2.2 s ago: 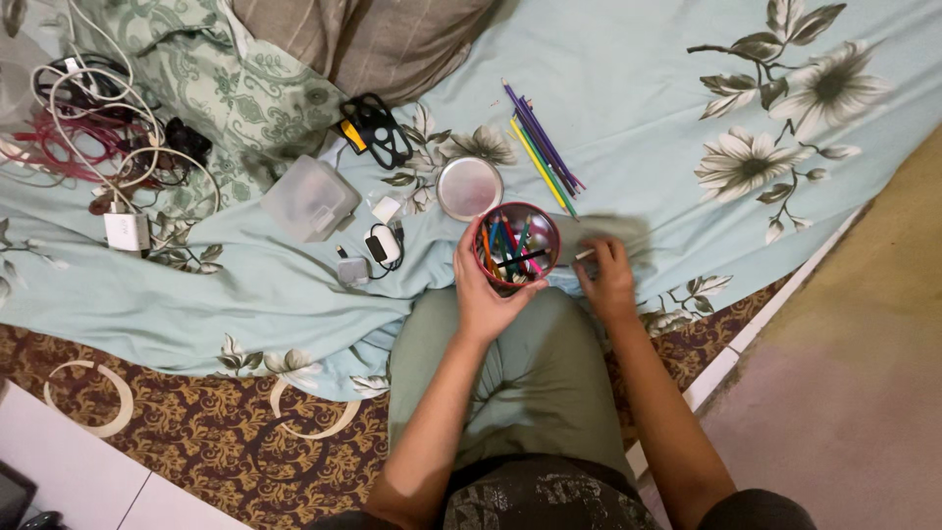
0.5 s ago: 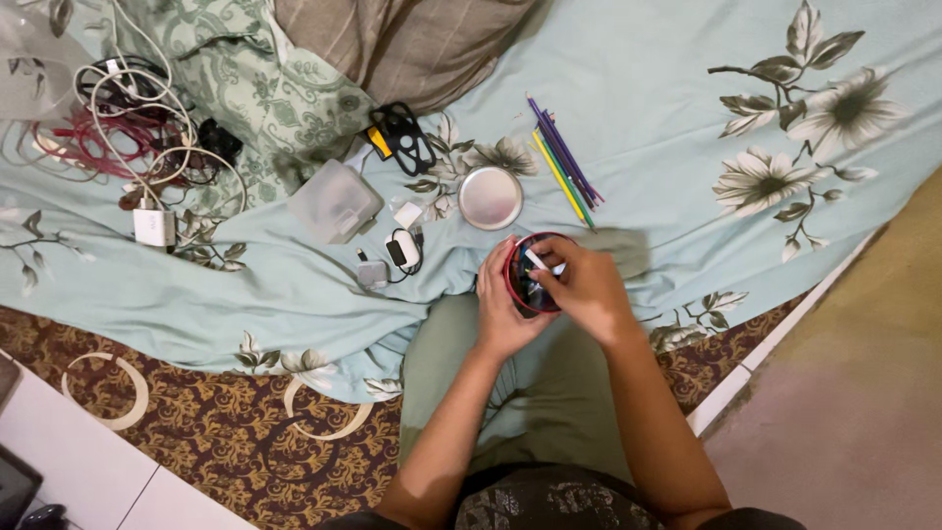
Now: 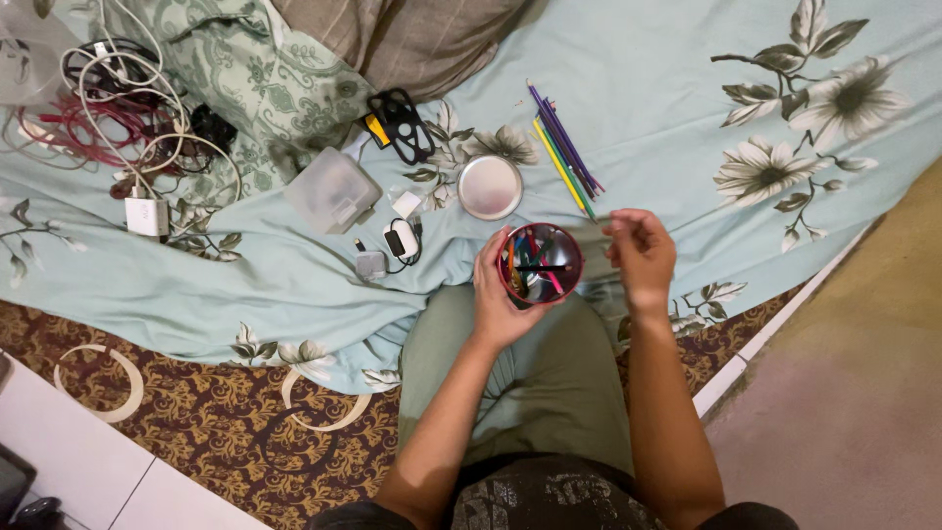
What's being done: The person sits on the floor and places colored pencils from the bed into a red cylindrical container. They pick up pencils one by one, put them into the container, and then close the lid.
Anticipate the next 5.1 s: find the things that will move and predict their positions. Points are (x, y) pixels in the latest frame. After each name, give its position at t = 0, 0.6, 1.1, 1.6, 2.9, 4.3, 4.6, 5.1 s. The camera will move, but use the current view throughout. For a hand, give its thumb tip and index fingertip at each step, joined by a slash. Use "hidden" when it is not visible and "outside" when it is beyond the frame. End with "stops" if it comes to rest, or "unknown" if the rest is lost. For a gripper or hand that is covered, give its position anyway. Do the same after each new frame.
red cylindrical container: (539, 264) (536, 266) (536, 262) (530, 256) (544, 223) stops
purple pencil: (573, 144) (573, 144) (573, 144) (573, 144) (558, 134) (544, 217) (535, 222) hidden
left hand: (559, 299)/(502, 234) (556, 299)/(498, 236) (557, 297)/(497, 234) (548, 291)/(496, 228) (571, 260)/(499, 198) (561, 258)/(501, 198) stops
right hand: (614, 227)/(612, 220) (575, 270)/(577, 260) (583, 254)/(586, 247) (531, 272)/(525, 259) (567, 142)/(567, 130) (535, 233)/(544, 230) (522, 244)/(533, 236) (525, 236)/(534, 211)

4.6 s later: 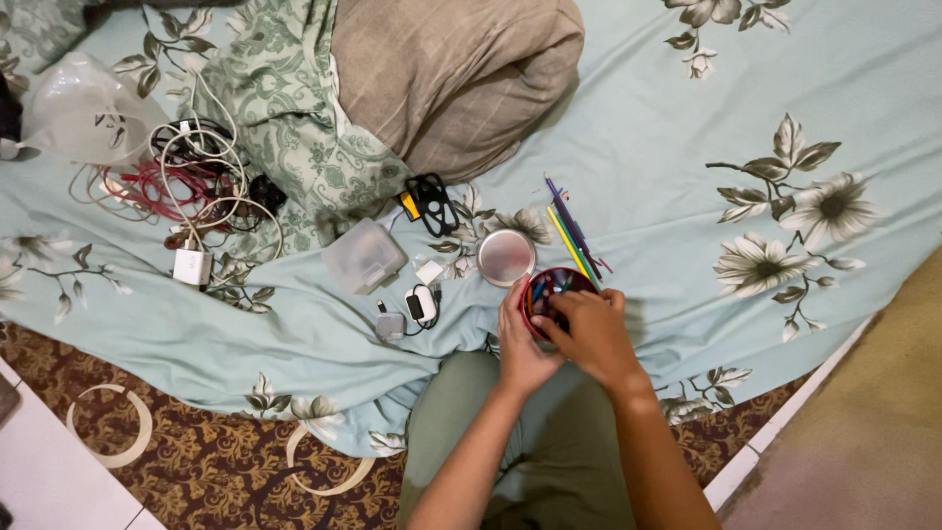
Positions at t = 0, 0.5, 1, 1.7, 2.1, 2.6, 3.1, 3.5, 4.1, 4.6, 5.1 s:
black pencil: (575, 236) (575, 236) (575, 236) (576, 228) (585, 233) (614, 295) (555, 291) (546, 299) hidden hidden hidden
right hand: (538, 320)/(549, 315) (542, 313)/(551, 292) (638, 281)/(644, 272) (580, 242)/(583, 232) (587, 242)/(589, 229) (611, 304)/(605, 287) (550, 310)/(556, 296) (536, 309)/(541, 291) (624, 277)/(630, 263) (610, 273)/(620, 266) (625, 268)/(622, 258)

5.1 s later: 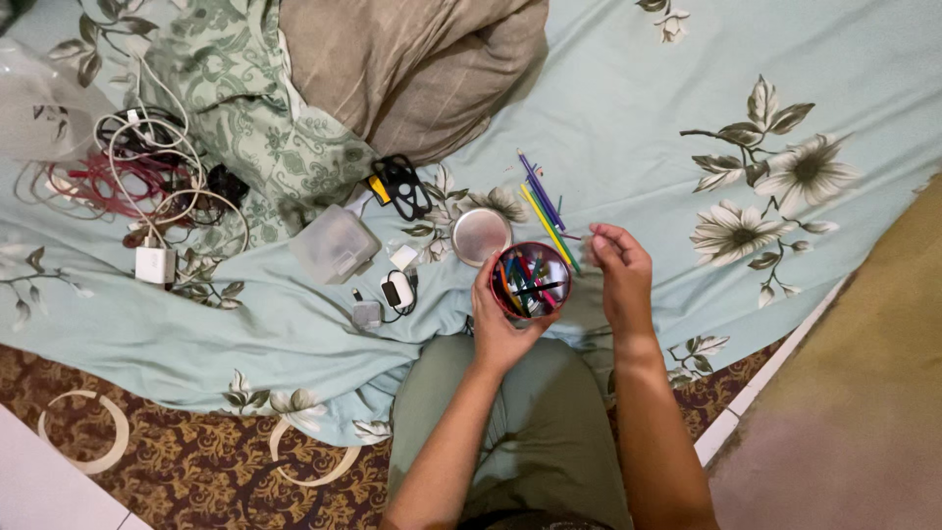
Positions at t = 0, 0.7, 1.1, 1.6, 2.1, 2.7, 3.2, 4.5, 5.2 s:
short dark purple pencil: (589, 237) (528, 269) hidden hidden hidden hidden hidden hidden hidden
short red pencil: (571, 237) (571, 237) (571, 237) (576, 242) (579, 233) (528, 279) hidden hidden hidden
short teal pencil: (559, 205) (559, 205) (559, 205) (559, 205) (559, 205) (559, 205) (559, 205) (562, 206) (533, 274)
right hand: (596, 242)/(593, 232) (533, 268)/(540, 265) (606, 228)/(604, 223) (575, 246)/(578, 240) (580, 241)/(582, 236) (534, 281)/(536, 270) (604, 241)/(592, 240) (563, 213)/(580, 201) (532, 283)/(538, 273)

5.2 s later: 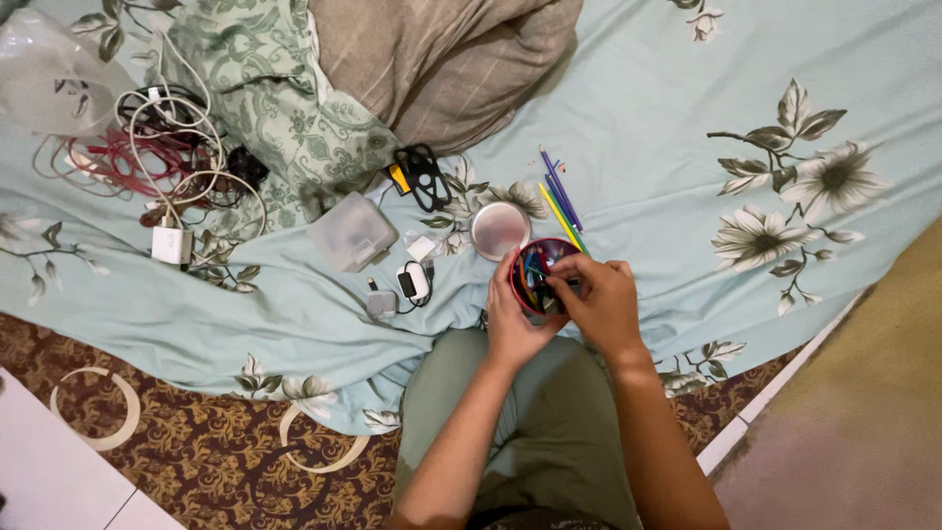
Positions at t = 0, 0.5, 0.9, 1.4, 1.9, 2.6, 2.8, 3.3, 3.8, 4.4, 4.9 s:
purple pencil: (562, 191) (562, 191) (562, 191) (564, 191) (593, 185) (597, 261) (595, 258) (576, 260) (602, 236) (548, 270) hidden
right hand: (549, 281)/(555, 271) (617, 242)/(618, 235) (582, 221)/(588, 210) (571, 218)/(576, 209) (601, 229)/(599, 219) (660, 235)/(663, 226) (665, 232)/(672, 226) (656, 249)/(653, 254) (576, 288)/(579, 257) (551, 282)/(545, 269) (565, 179)/(563, 160)

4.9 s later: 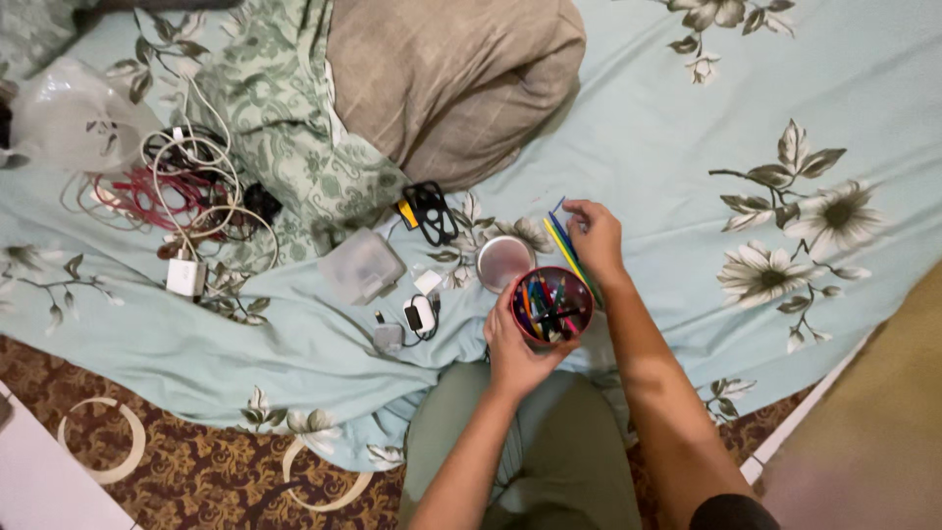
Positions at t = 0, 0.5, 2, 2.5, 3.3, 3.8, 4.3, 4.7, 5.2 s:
tiny blue pencil stub: (559, 205) hidden (541, 303) hidden hidden hidden hidden hidden hidden
blue pencil: (562, 234) (562, 234) (562, 234) (562, 234) (562, 239) (608, 286) (557, 321) hidden hidden
right hand: (570, 221)/(567, 203) (555, 219)/(551, 209) (548, 312)/(545, 300) (618, 280)/(616, 265) (572, 254)/(577, 250) (593, 310)/(591, 299) (547, 333)/(549, 332) (593, 304)/(584, 291) (596, 275)/(599, 268)

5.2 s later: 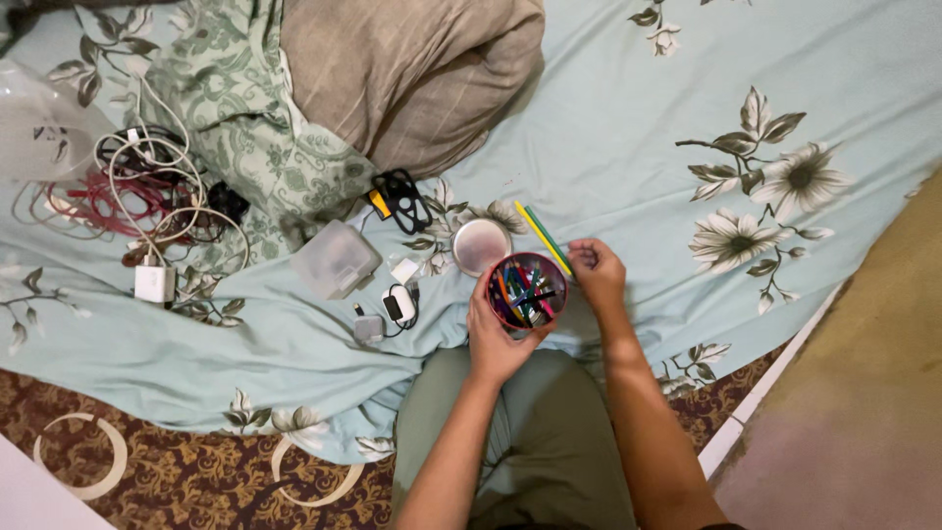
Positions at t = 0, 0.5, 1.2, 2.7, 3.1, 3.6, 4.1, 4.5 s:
green pencil: (551, 241) (546, 234) (575, 282) hidden hidden hidden hidden hidden
yellow pencil: (542, 238) (542, 238) (542, 238) (542, 238) (562, 212) (576, 278) (513, 305) (503, 304)
right hand: (571, 252)/(573, 244) (566, 251)/(565, 243) (582, 291)/(573, 281) (553, 261)/(570, 244) (569, 247)/(570, 240) (642, 239)/(649, 228) (533, 274)/(535, 258) (543, 272)/(536, 261)

